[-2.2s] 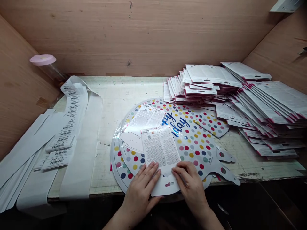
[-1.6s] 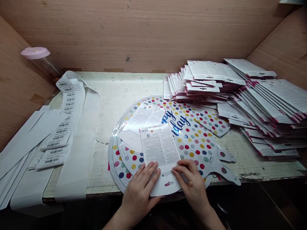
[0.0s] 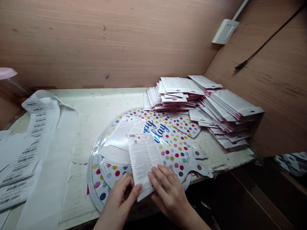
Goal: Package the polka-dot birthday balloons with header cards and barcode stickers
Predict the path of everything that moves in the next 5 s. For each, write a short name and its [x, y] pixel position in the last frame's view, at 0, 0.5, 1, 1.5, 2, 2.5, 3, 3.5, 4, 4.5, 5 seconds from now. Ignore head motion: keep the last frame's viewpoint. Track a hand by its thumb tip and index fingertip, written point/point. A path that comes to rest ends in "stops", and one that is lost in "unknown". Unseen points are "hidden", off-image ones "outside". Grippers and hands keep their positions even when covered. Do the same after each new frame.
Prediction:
white printed balloon sleeve: [145, 161] [231, 100] stops
white printed balloon sleeve: [122, 137] [124, 137] [123, 132] [119, 155] [101, 178] [94, 173] [88, 182] [101, 179] [136, 180] [140, 167] [141, 169]
folded polka-dot balloon: [187, 126] [187, 126] [187, 126] [187, 126] [187, 126] [184, 130] [149, 190] [143, 202] hidden hidden hidden
left hand: [140, 182]/[137, 193] [122, 146]/[105, 139] [113, 152]/[107, 148] [138, 181]/[138, 177] [97, 197]/[132, 158] [60, 181]/[96, 145] [89, 201]/[120, 146] [80, 171]/[122, 145] [127, 171]/[145, 160] [149, 199]/[147, 174] [150, 209]/[147, 178]
right hand: [156, 188]/[150, 175] [249, 102]/[239, 107] [149, 174]/[140, 164] [157, 170]/[151, 162] [159, 168]/[147, 176] [181, 133]/[173, 122] [151, 180]/[141, 165] [153, 202]/[136, 189] [136, 213]/[134, 190] [161, 174]/[157, 173] [159, 171]/[158, 176]

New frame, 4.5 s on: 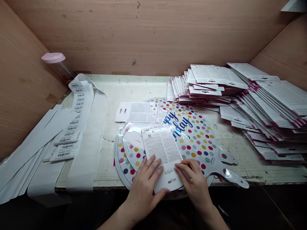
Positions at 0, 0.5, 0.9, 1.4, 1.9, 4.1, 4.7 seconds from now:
white printed balloon sleeve: [162, 155] [162, 157] [163, 158] [161, 154] [161, 147] outside outside
white printed balloon sleeve: [138, 112] [138, 112] [138, 112] [138, 112] [138, 112] [147, 111] [141, 134]
thin stack of white sleeves: [137, 134] [137, 134] [137, 134] [137, 134] [137, 134] [137, 134] [141, 139]
left hand: [165, 186]/[165, 163] [164, 195]/[165, 168] [162, 197]/[164, 172] [160, 191]/[161, 183] [152, 169]/[145, 169] [137, 118]/[136, 121] [143, 126]/[130, 117]
right hand: [180, 167]/[175, 165] [177, 164]/[175, 168] [184, 200]/[191, 205] [185, 201]/[180, 194] [172, 165]/[174, 163] [176, 140]/[177, 125] [152, 112]/[153, 105]

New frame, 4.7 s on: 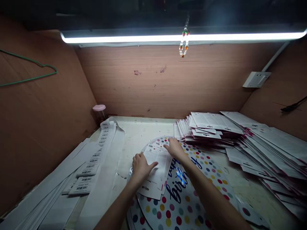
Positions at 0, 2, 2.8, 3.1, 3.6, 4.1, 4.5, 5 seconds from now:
white printed balloon sleeve: [154, 171] [134, 134] stops
thin stack of white sleeves: [153, 178] [133, 138] stops
bunch of white paper strips: [60, 172] [119, 166] [167, 192] [163, 189] [163, 189] [160, 187] [160, 187] [154, 184]
white paper strip: hidden hidden [183, 193] [197, 189] [196, 181] stops
white paper strip: hidden hidden hidden hidden [182, 191] [187, 187] [187, 185] hidden
left hand: [156, 163]/[144, 153] [126, 155]/[123, 154] [173, 176]/[167, 167] [169, 173]/[160, 162] [167, 171]/[159, 162] [165, 169]/[158, 160] [165, 169]/[159, 162] [160, 166]/[153, 159]
right hand: [163, 149]/[164, 143] [173, 201]/[171, 190] [182, 184]/[186, 192] [188, 177]/[194, 182] [181, 176]/[186, 187] [177, 173]/[180, 172] [167, 170]/[173, 179] [159, 168]/[165, 173]

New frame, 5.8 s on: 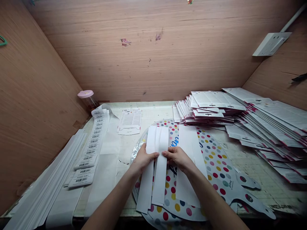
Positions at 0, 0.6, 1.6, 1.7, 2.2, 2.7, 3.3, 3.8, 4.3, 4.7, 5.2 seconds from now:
bunch of white paper strips: [153, 167] [151, 165] [165, 165] [163, 164] [161, 164] [152, 166] [145, 165] [128, 170] [125, 165] [100, 176] [100, 176]
white paper strip: [161, 166] [172, 164] [184, 173] [184, 173] hidden hidden hidden hidden hidden hidden hidden
folded barcode sticker strip: [82, 178] [82, 178] [82, 178] [82, 178] [82, 178] [82, 178] [82, 178] [82, 178] [82, 178] [84, 178] [68, 184]
left hand: [160, 153]/[153, 144] [154, 147]/[146, 141] [169, 150]/[159, 143] [167, 150]/[159, 143] [162, 148]/[156, 142] [159, 148]/[153, 144] [153, 148]/[145, 142] [139, 151]/[133, 147] [135, 148]/[126, 141] [77, 175]/[73, 173] [91, 163]/[88, 158]
right hand: [160, 152]/[165, 155] [171, 149]/[174, 153] [172, 147]/[176, 153] [175, 147]/[179, 152] [176, 152]/[181, 149] [153, 152]/[160, 155] [155, 150]/[158, 148] [142, 142]/[145, 148] [144, 143]/[147, 137] [147, 154]/[151, 144] [109, 169]/[113, 165]

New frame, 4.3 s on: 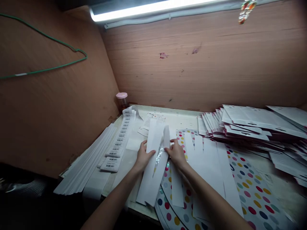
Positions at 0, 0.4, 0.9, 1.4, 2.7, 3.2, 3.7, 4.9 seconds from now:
bunch of white paper strips: [153, 162] [134, 166] stops
long barcode sticker strip: [124, 130] [124, 130] [123, 130] [127, 134] [167, 102] [180, 115] [153, 153] [110, 166]
folded barcode sticker strip: [110, 164] [112, 164] [102, 165] hidden hidden [98, 169] stops
left hand: [158, 150]/[149, 141] [109, 160]/[106, 157] [121, 153]/[119, 149] [114, 162]/[111, 154] [130, 126]/[129, 112] [118, 155]/[120, 135] [100, 170]/[132, 156] outside/[94, 199]
right hand: [166, 148]/[169, 142] [170, 159]/[174, 150] [135, 163]/[138, 160] [126, 143]/[129, 143] [188, 74]/[196, 65] [197, 89]/[215, 92] [168, 179]/[168, 163] [87, 201]/[86, 175]

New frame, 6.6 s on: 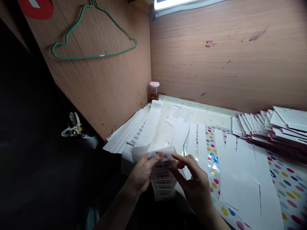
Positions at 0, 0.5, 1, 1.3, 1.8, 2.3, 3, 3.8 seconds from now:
long barcode sticker strip: [162, 171] [167, 171] [172, 159] [172, 166] [171, 169] [172, 159] [173, 167] [174, 160]
barcode sticker: hidden [167, 164] [135, 172] [136, 167] [138, 166] [141, 156] [141, 159] [146, 150]
barcode sticker: hidden hidden hidden hidden [170, 161] [138, 209] [132, 171] [139, 161]
barcode sticker: hidden hidden hidden hidden hidden [172, 165] [173, 159] [130, 191]
left hand: [164, 152]/[169, 156] [169, 151]/[173, 155] [173, 144]/[173, 148] [171, 143]/[174, 147] [177, 150]/[175, 150] [175, 140]/[174, 138] [178, 147]/[175, 146] [177, 136]/[176, 135]
right hand: [175, 167]/[173, 157] [183, 167]/[177, 163] [159, 177]/[156, 180] [170, 163]/[179, 156] [184, 166]/[180, 160] [161, 200]/[161, 207] [185, 162]/[183, 156] [151, 191]/[150, 195]

